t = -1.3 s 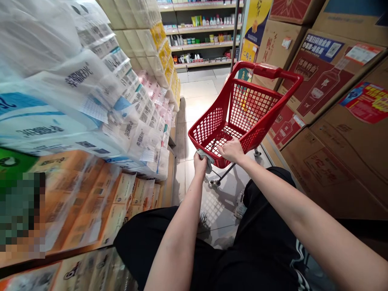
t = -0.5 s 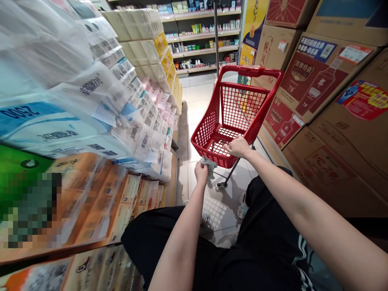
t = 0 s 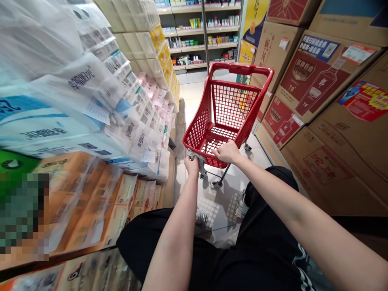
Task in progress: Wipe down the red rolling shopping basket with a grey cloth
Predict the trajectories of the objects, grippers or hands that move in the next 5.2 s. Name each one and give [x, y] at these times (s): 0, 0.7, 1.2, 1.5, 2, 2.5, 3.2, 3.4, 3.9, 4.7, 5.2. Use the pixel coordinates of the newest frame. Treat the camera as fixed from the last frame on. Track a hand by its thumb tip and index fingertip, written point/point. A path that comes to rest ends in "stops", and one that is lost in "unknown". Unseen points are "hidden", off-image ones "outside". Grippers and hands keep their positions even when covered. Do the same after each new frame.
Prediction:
red rolling shopping basket: [226, 116] [227, 118] [227, 118] [227, 118] [228, 119] [229, 118] [229, 118] [229, 118] [227, 119] [211, 121] [209, 121]
grey cloth: [196, 159] [199, 167] [204, 164] [202, 162] [201, 156] [195, 153] [199, 155] [202, 157] [206, 159] [189, 161] [196, 160]
left hand: [197, 155]/[197, 154] [195, 161]/[195, 160] [204, 163]/[201, 158] [201, 160]/[201, 157] [202, 161]/[203, 154] [194, 152]/[198, 150] [203, 157]/[205, 155] [201, 155]/[203, 154] [208, 159]/[210, 157] [189, 162]/[195, 160] [195, 161]/[200, 161]
right hand: [213, 150]/[221, 156] [216, 150]/[223, 155] [214, 149]/[222, 153] [213, 151]/[221, 155] [216, 151]/[224, 156] [218, 150]/[225, 157] [224, 151]/[230, 156] [224, 150]/[230, 156] [232, 150]/[236, 155] [218, 149]/[225, 157] [209, 149]/[216, 157]

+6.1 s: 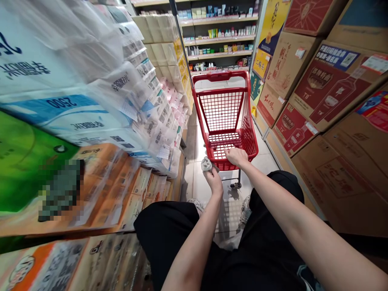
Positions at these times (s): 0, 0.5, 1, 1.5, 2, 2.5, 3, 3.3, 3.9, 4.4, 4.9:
grey cloth: [207, 165] [209, 168] [207, 159] [205, 147] [214, 148] [214, 146] [210, 137] [209, 136] [216, 146] [226, 145] [228, 146]
right hand: [225, 148]/[230, 156] [225, 147]/[230, 155] [227, 147]/[232, 154] [227, 147]/[232, 155] [228, 150]/[233, 158] [230, 152]/[235, 159] [229, 155]/[234, 160] [232, 155]/[237, 160] [245, 152]/[250, 156] [249, 148]/[254, 153] [246, 145]/[249, 151]

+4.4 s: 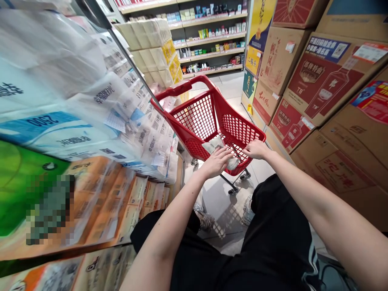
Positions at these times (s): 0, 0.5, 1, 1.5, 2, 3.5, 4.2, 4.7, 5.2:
grey cloth: [218, 150] [221, 150] [206, 140] [216, 142] [194, 132] [179, 124] [198, 156] [212, 153] [221, 162]
left hand: [229, 163]/[236, 158] [229, 157]/[233, 154] [218, 147]/[220, 145] [227, 149]/[228, 147] [206, 140]/[210, 137] [192, 132]/[197, 127] [199, 155]/[197, 153] [214, 154]/[212, 151] [219, 161]/[219, 158]
right hand: [243, 151]/[249, 155] [241, 147]/[245, 153] [242, 145]/[246, 151] [245, 143]/[248, 152] [257, 143]/[260, 153] [247, 144]/[250, 153] [246, 146]/[249, 155] stops

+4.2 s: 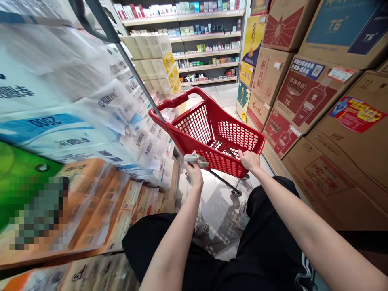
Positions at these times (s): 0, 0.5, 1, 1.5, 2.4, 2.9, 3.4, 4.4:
red rolling shopping basket: [210, 135] [210, 133] [210, 134] [207, 134] [207, 135] [207, 136] [209, 137] [227, 137]
grey cloth: [195, 159] [208, 156] [216, 165] [207, 162] [219, 165] [213, 149] [191, 135] [195, 129]
left hand: [196, 159]/[194, 156] [210, 157]/[208, 154] [215, 164]/[215, 162] [209, 161]/[208, 162] [217, 165]/[217, 169] [221, 157]/[223, 156] [199, 142]/[202, 142] [201, 140]/[204, 134]
right hand: [240, 150]/[243, 159] [239, 150]/[242, 160] [238, 150]/[241, 160] [235, 151]/[237, 161] [234, 151]/[237, 159] [235, 151]/[238, 160] [244, 147]/[247, 156] [240, 140]/[246, 148]

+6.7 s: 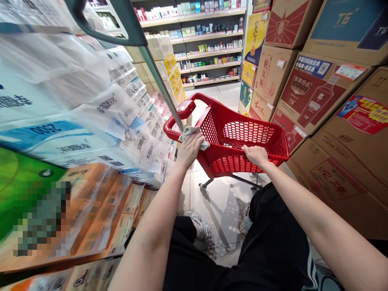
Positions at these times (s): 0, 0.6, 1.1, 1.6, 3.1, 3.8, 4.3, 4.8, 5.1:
grey cloth: [193, 136] [178, 133] [190, 122] [178, 131] [189, 124] [172, 144] [192, 151] [192, 149] [207, 171]
left hand: [203, 144]/[207, 142] [171, 137]/[169, 133] [182, 113]/[180, 112] [186, 142]/[184, 138] [183, 122]/[181, 118] [172, 148]/[170, 151] [200, 158]/[198, 159] [197, 150]/[194, 153] [210, 167]/[206, 170]
right hand: [245, 147]/[249, 155] [245, 147]/[250, 154] [246, 146]/[251, 154] [247, 147]/[250, 155] [216, 143]/[219, 151] stops

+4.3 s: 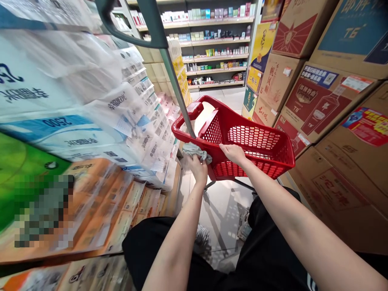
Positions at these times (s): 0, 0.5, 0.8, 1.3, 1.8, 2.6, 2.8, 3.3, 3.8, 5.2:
red rolling shopping basket: [235, 141] [235, 142] [234, 142] [235, 141] [237, 144] [241, 144] [242, 144] [243, 144] [241, 145] [227, 140]
grey cloth: [196, 152] [197, 151] [210, 173] [206, 162] [201, 153] [209, 164] [208, 162] [200, 137] [201, 146] [202, 149]
left hand: [204, 160]/[202, 160] [202, 152]/[199, 154] [213, 169]/[209, 172] [207, 158]/[202, 161] [202, 153]/[197, 156] [209, 162]/[203, 163] [209, 160]/[203, 162] [200, 133]/[197, 131] [206, 138]/[202, 137] [200, 156]/[203, 143]
right hand: [221, 145]/[224, 153] [221, 145]/[224, 153] [221, 146]/[223, 153] [221, 145]/[223, 152] [224, 148]/[225, 154] [230, 146]/[233, 155] [233, 143]/[236, 153] [234, 142]/[239, 153] [237, 144]/[240, 153] [226, 138]/[231, 149]

